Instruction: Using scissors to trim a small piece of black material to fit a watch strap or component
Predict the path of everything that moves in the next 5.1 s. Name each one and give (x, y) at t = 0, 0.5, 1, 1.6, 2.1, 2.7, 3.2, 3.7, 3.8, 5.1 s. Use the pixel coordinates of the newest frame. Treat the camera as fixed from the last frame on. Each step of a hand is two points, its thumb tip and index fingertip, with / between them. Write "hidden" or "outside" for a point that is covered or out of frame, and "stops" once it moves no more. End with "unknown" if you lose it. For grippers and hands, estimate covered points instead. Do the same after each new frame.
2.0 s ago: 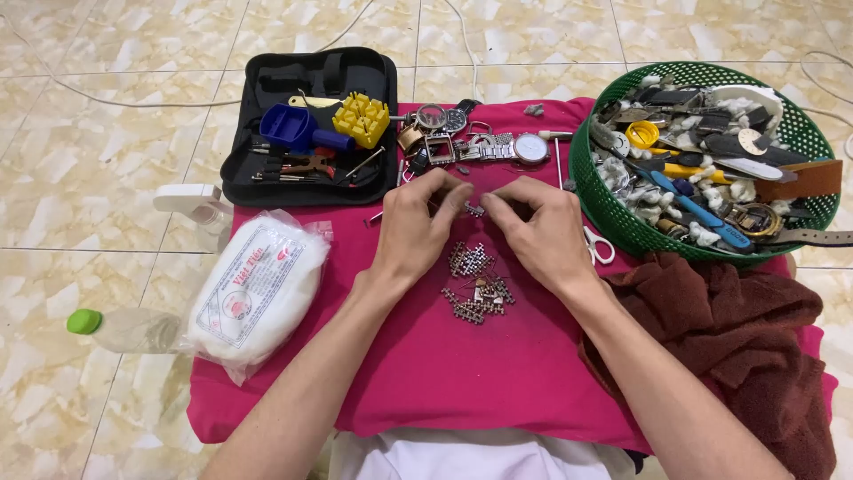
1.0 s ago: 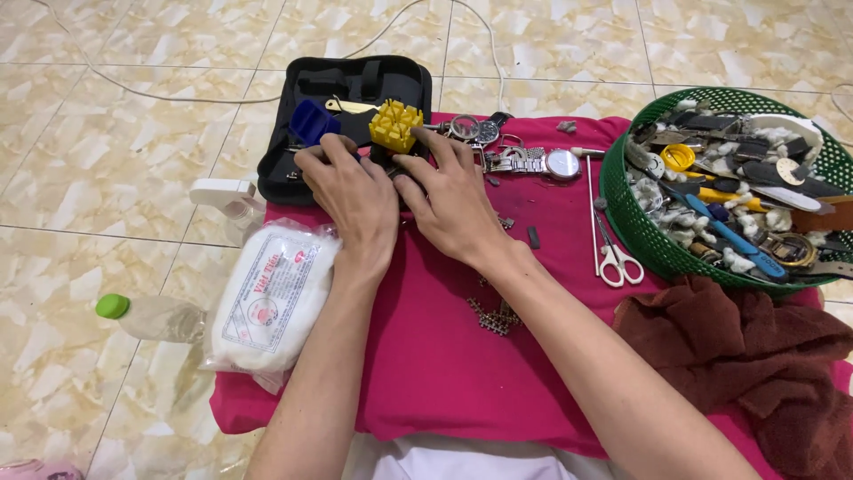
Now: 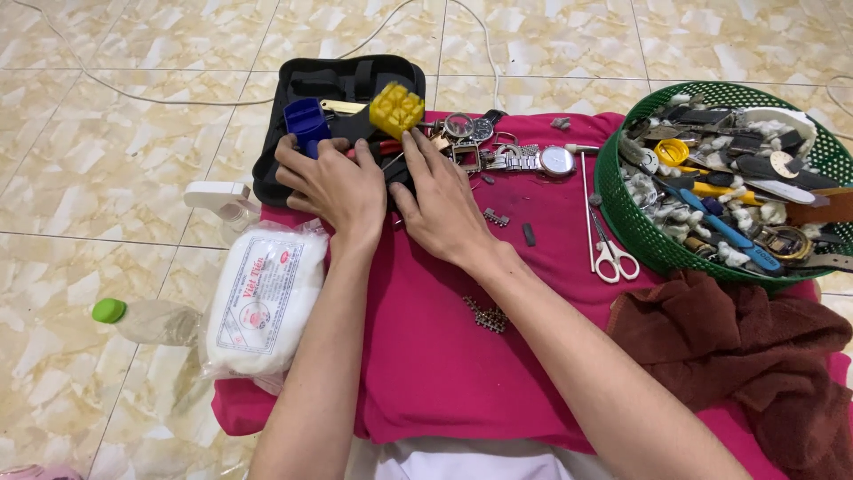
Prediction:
small black sheet: (352, 125) (352, 125) (352, 125) (352, 140) (351, 153) (359, 156) (387, 152) (482, 169) (485, 171) (496, 181)
yellow plastic band holder block: (396, 109) (396, 112) (391, 113) (384, 108) (374, 120) (365, 128) (361, 115) stops
slim gray screwdriver: (427, 125) (427, 125) (427, 125) (419, 112) (416, 111) (411, 113) (407, 125) (401, 128) stops
left hand: (358, 145)/(337, 146) (355, 139)/(349, 128) (353, 138)/(346, 125) (346, 138)/(349, 140) (356, 172)/(350, 159) (346, 176)/(341, 156) (383, 165)/(393, 154) (445, 184)/(452, 135) (446, 180)/(453, 141) (504, 188)/(502, 181)
right hand: (393, 187)/(401, 132) (393, 191)/(397, 134) (391, 190)/(391, 137) (386, 202)/(395, 134) (384, 203)/(393, 140) (385, 207)/(391, 145) (410, 189)/(408, 128) (517, 182)/(519, 160) (521, 186)/(524, 167) (586, 241)/(564, 225)

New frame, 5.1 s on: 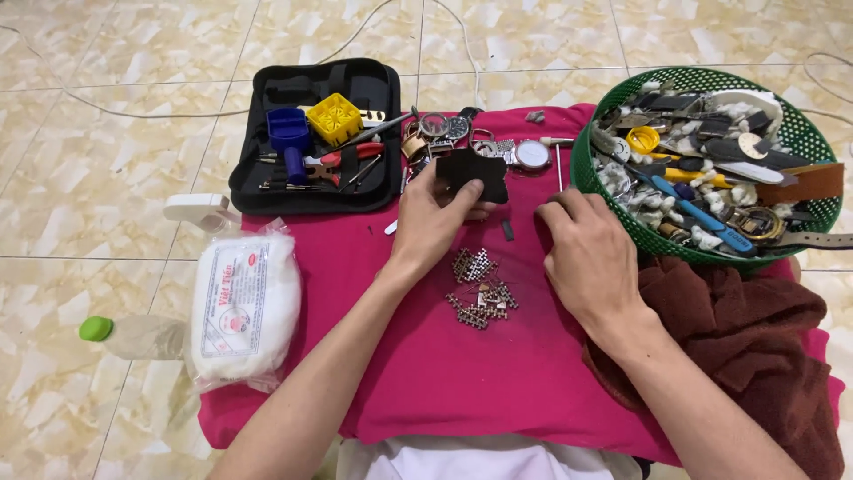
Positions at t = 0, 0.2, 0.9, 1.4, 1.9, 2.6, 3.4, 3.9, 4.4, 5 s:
small black sheet: (473, 176) (474, 177) (468, 179) (447, 179) (443, 180) (436, 163) stops
white-handled scissors: hidden hidden hidden (492, 206) (473, 190) (486, 208) stops
left hand: (480, 182)/(479, 176) (483, 186)/(481, 180) (466, 181)/(472, 152) (488, 186)/(488, 184) (464, 175)/(466, 176) (448, 163)/(439, 148) (443, 165)/(436, 146) (447, 171)/(439, 149) stops
right hand: (566, 230)/(544, 216) (560, 229)/(536, 216) (533, 200)/(519, 205) (505, 176)/(491, 165) (482, 201)/(475, 174) (491, 229)/(482, 197) stops

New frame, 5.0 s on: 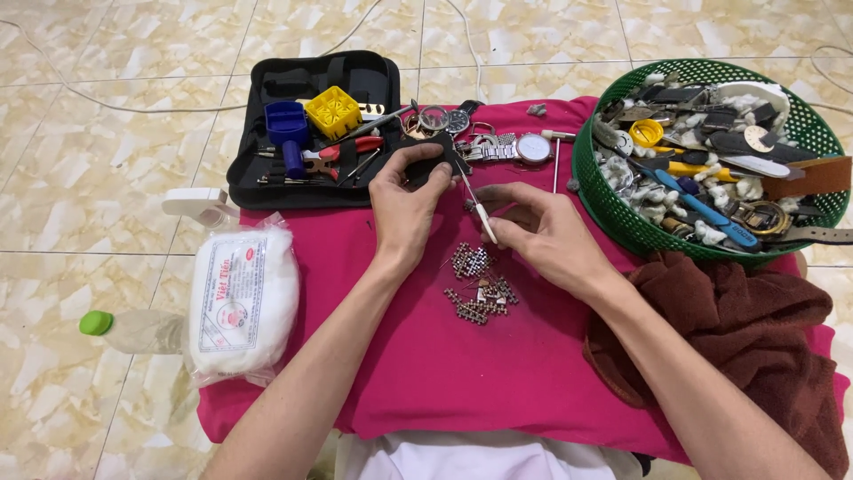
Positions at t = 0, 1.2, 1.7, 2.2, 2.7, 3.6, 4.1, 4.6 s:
small black sheet: (435, 159) (435, 166) (438, 168) (441, 167) (430, 158) (440, 166) (463, 178) (436, 155)
white-handled scissors: (476, 204) (471, 192) (472, 188) (482, 181) (487, 189) (484, 186) (499, 168) (481, 196)
left hand: (445, 166)/(438, 144) (452, 175)/(447, 151) (454, 179)/(452, 155) (457, 181)/(457, 158) (435, 163)/(401, 129) (449, 165)/(429, 147) (475, 176)/(457, 159) (434, 156)/(412, 163)
right hand: (488, 226)/(475, 192) (479, 212)/(468, 179) (480, 211)/(468, 179) (491, 197)/(482, 170) (495, 208)/(485, 180) (494, 209)/(484, 178) (502, 190)/(500, 155) (489, 207)/(477, 178)

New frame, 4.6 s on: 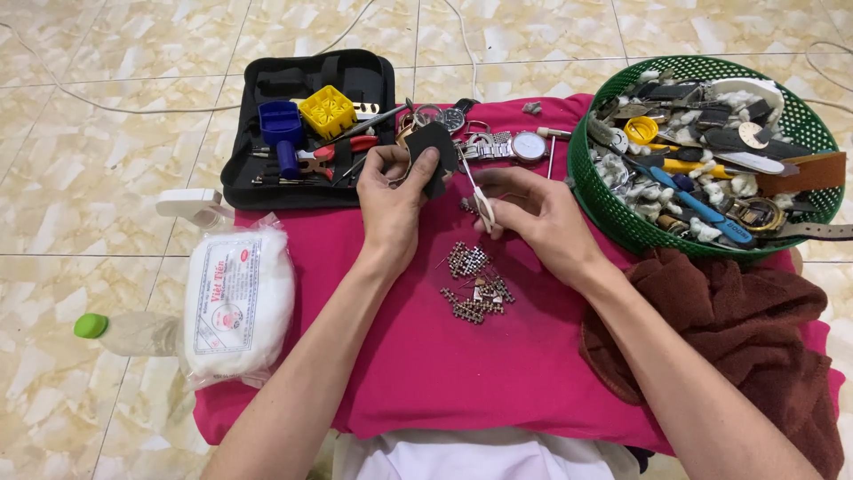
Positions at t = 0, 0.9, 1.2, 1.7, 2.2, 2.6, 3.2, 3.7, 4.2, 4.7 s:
small black sheet: (432, 153) (426, 154) (426, 155) (427, 156) (431, 157) (430, 157) (431, 160) (439, 168) (443, 173) (447, 185)
left hand: (429, 155)/(408, 162) (428, 152)/(408, 140) (430, 154)/(409, 141) (432, 153)/(413, 143) (436, 155)/(418, 146) (437, 155)/(420, 146) (431, 149)/(423, 146) (444, 159)/(438, 155) (443, 161)/(445, 169) (447, 157)/(453, 163)
right hand: (485, 206)/(473, 176) (477, 222)/(465, 187) (476, 224)/(464, 187) (479, 222)/(465, 187) stops

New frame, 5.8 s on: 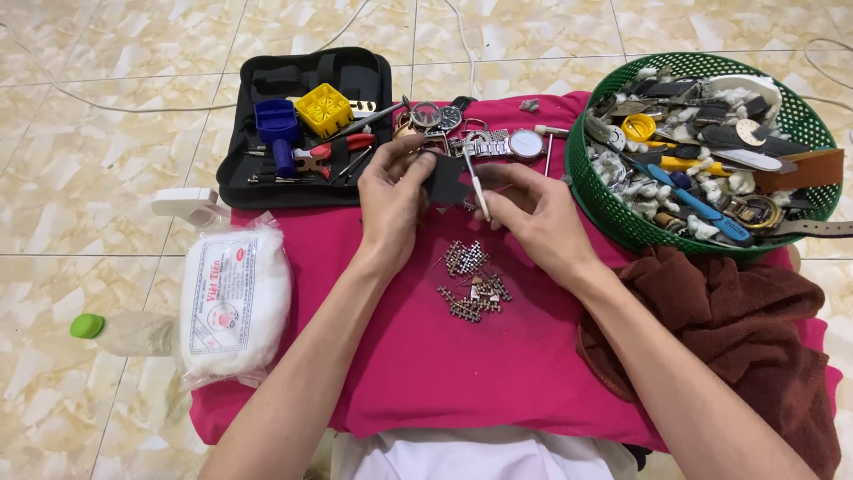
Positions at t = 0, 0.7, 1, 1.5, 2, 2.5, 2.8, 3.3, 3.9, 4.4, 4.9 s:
small black sheet: (444, 179) (468, 174) (450, 160) (413, 136) (415, 136) (416, 137) (417, 133) (421, 134) (427, 136) (434, 141) (438, 146)
white-handled scissors: (475, 183) (493, 166) (490, 173) (466, 197) (463, 200) (465, 199) (465, 198) (466, 198) (468, 195) stops
left hand: (432, 156)/(423, 138) (463, 172)/(449, 154) (431, 150)/(426, 143) (409, 144)/(401, 150) (409, 145)/(400, 152) (411, 149)/(400, 152) (423, 151)/(408, 146) (428, 152)/(417, 144) (434, 156)/(423, 146) (441, 162)/(431, 152) (445, 163)/(437, 154)
right hand: (481, 198)/(472, 171) (496, 179)/(494, 151) (495, 183)/(489, 158) (475, 218)/(466, 186) (472, 222)/(460, 189) (475, 221)/(461, 189) (476, 220)/(461, 188) (478, 218)/(462, 185) (479, 216)/(464, 183) (478, 212)/(466, 180) (481, 209)/(468, 178)

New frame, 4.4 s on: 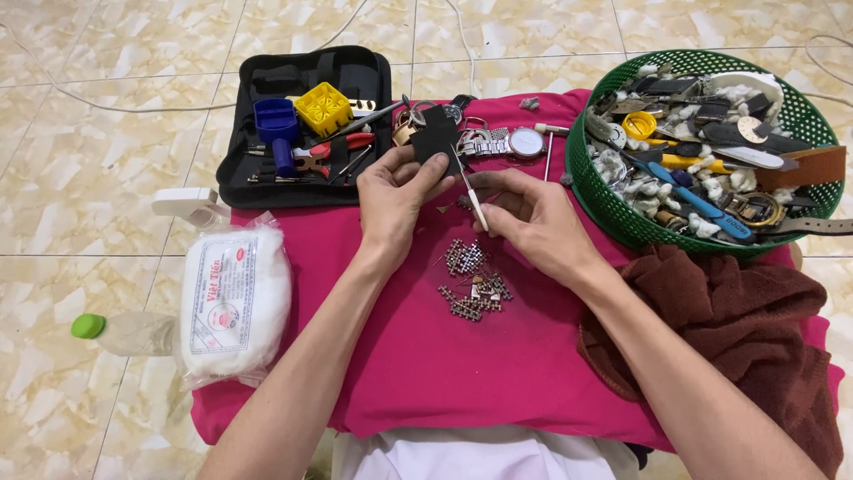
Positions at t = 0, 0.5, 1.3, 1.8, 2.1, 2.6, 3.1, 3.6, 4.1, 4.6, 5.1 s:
left hand: (442, 161)/(432, 151) (446, 162)/(438, 153) (427, 154)/(425, 140) (429, 149)/(412, 138) (431, 152)/(414, 140) stops

